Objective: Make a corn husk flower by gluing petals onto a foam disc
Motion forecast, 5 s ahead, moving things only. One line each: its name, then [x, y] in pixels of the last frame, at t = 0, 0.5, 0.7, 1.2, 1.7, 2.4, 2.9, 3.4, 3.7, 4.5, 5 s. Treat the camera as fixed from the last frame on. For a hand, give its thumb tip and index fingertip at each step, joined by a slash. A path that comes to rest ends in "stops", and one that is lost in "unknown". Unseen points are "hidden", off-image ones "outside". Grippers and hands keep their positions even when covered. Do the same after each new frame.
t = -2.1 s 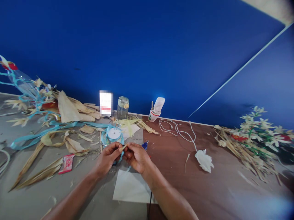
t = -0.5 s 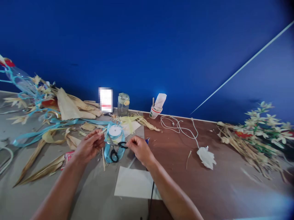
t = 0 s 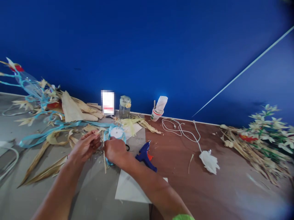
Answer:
thin wooden stick: [105, 158] [96, 163] [100, 168] [100, 160] [87, 171] [91, 165] [85, 173] [109, 167] [92, 162] [92, 170] [97, 168]
thin corn husk strip: [100, 133] [96, 131] [96, 132] [106, 136] [110, 138] [113, 141] [113, 143] [110, 139] [113, 140] [113, 142] [109, 141]
left hand: [101, 134]/[96, 137] [98, 132]/[96, 135] [97, 132]/[94, 136] [107, 137]/[106, 141] [110, 139]/[110, 142] unknown
right hand: [106, 148]/[106, 149] [105, 148]/[106, 150] [111, 151]/[114, 154] [115, 142]/[115, 139] [112, 142]/[112, 143] [113, 138]/[115, 148] [113, 140]/[116, 150] [128, 127]/[124, 139] [114, 135]/[114, 146] [114, 137]/[118, 150] [121, 131]/[125, 145]

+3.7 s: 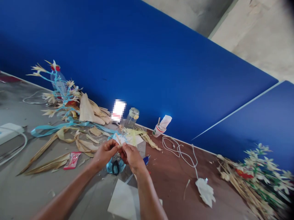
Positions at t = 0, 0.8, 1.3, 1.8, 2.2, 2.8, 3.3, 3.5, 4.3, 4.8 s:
thin wooden stick: [126, 156] [126, 162] [130, 161] [127, 159] [126, 160] [126, 164] [139, 157] [128, 156] [127, 159] [140, 154]
thin corn husk strip: [120, 145] [121, 148] [117, 145] [120, 145] [120, 146] [120, 148] [115, 142] [118, 143] [121, 148] [117, 143]
left hand: [121, 145]/[117, 149] [119, 148]/[118, 152] [116, 144]/[113, 148] [119, 143]/[115, 147] [121, 145]/[118, 149] [119, 147]/[117, 152] [114, 140]/[112, 144] [118, 142]/[115, 146] [120, 148]/[119, 152] [117, 143]/[114, 147]
right hand: [123, 141]/[120, 152] [122, 143]/[123, 156] [131, 138]/[131, 153] [124, 140]/[120, 152] [121, 143]/[119, 154] [121, 148]/[124, 156] [136, 140]/[135, 150] [127, 139]/[123, 150] [122, 144]/[123, 156] [138, 138]/[136, 147]

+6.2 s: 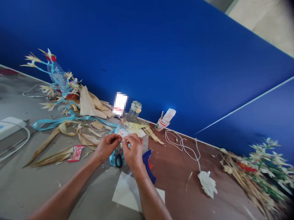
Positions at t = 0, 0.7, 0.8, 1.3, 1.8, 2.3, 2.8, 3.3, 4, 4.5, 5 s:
thin wooden stick: [127, 145] [126, 149] [126, 149] [127, 149] [129, 152] [129, 152] [129, 152] [128, 151] [127, 149] [126, 154] [124, 153]
thin corn husk strip: [123, 139] [123, 139] [124, 138] [126, 137] [127, 141] [127, 144] [127, 144] [127, 142] [126, 139] [124, 141] [123, 140]
left hand: [122, 140]/[122, 141] [121, 140]/[119, 142] [119, 138]/[117, 141] [123, 140]/[127, 138] [124, 143]/[128, 139] [126, 144]/[125, 145] [126, 144]/[125, 146] [126, 143]/[125, 145] [123, 139]/[123, 140] [123, 141]/[124, 142] [123, 139]/[122, 140]
right hand: [125, 140]/[121, 140] [127, 139]/[128, 140] [131, 138]/[132, 137] [132, 136]/[131, 138] [131, 139]/[129, 141] [130, 141]/[128, 144] [130, 141]/[128, 144] [135, 141]/[130, 140] [130, 135]/[128, 137] [125, 137]/[125, 142] [129, 136]/[130, 140]

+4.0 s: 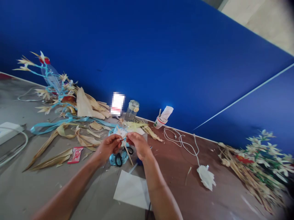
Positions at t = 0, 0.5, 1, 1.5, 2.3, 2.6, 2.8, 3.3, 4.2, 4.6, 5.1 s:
thin wooden stick: [126, 149] [125, 153] [123, 152] [127, 150] [126, 153] [126, 151] [126, 153] stops
small corn husk petal: hidden hidden hidden hidden hidden [137, 149] [130, 146] [126, 142] [127, 141] [127, 142] [130, 142]
left hand: [122, 139]/[122, 140] [122, 140]/[123, 141] [121, 139]/[121, 139] [118, 136]/[117, 135] [120, 137]/[119, 137] [121, 137]/[120, 139] [125, 141]/[124, 141] [125, 141]/[124, 142] [127, 143]/[126, 143] [127, 142]/[126, 144] [125, 140]/[124, 141]
right hand: [128, 135]/[126, 137] [124, 137]/[124, 141] [128, 136]/[129, 139] [146, 144]/[145, 137] [131, 162]/[130, 163] [138, 151]/[136, 152] [134, 147]/[131, 149] [124, 145]/[124, 142] [129, 140]/[128, 141] [128, 139]/[128, 142] [131, 141]/[130, 141]

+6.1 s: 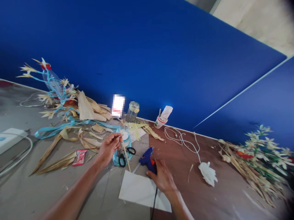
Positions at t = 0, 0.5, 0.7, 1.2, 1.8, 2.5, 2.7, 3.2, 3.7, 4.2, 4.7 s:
blue hot glue gun: [148, 159] [159, 155] [147, 151] [131, 147] [130, 149] stops
right hand: [150, 171]/[152, 159] [158, 157]/[156, 152] [149, 161]/[142, 152] [129, 156]/[128, 153] [127, 158]/[127, 156] [127, 160]/[128, 157] stops

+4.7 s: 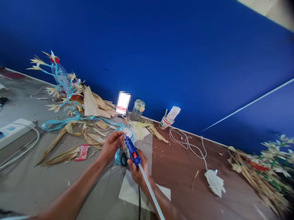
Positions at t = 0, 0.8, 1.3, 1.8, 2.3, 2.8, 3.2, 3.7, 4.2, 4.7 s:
thin wooden stick: [126, 151] [128, 154] [129, 153] [128, 154] [127, 154] [128, 155] [129, 156] stops
blue hot glue gun: [133, 152] [150, 161] [153, 168] [151, 168] stops
thin corn husk strip: [124, 134] [125, 134] [126, 135] [125, 135] [125, 137] [126, 138] [126, 139] [128, 141] stops
small corn husk petal: hidden hidden hidden [131, 161] [140, 151] [134, 137] [133, 138] [131, 139] [131, 140] [132, 142]
left hand: [124, 136]/[124, 135] [125, 137]/[125, 135] [126, 138]/[126, 135] [126, 138]/[126, 136] [127, 138]/[127, 136] [128, 139]/[127, 137] [128, 140]/[128, 137] [129, 140]/[129, 139] [131, 142]/[131, 141] [132, 143]/[132, 143]
right hand: [129, 159]/[131, 159] [153, 167]/[152, 159] [156, 155]/[151, 153] [133, 163]/[131, 161] [142, 150]/[139, 150] [136, 138]/[135, 137] [135, 138]/[133, 137] [134, 138]/[132, 129] [135, 138]/[134, 131] [135, 139]/[134, 132]

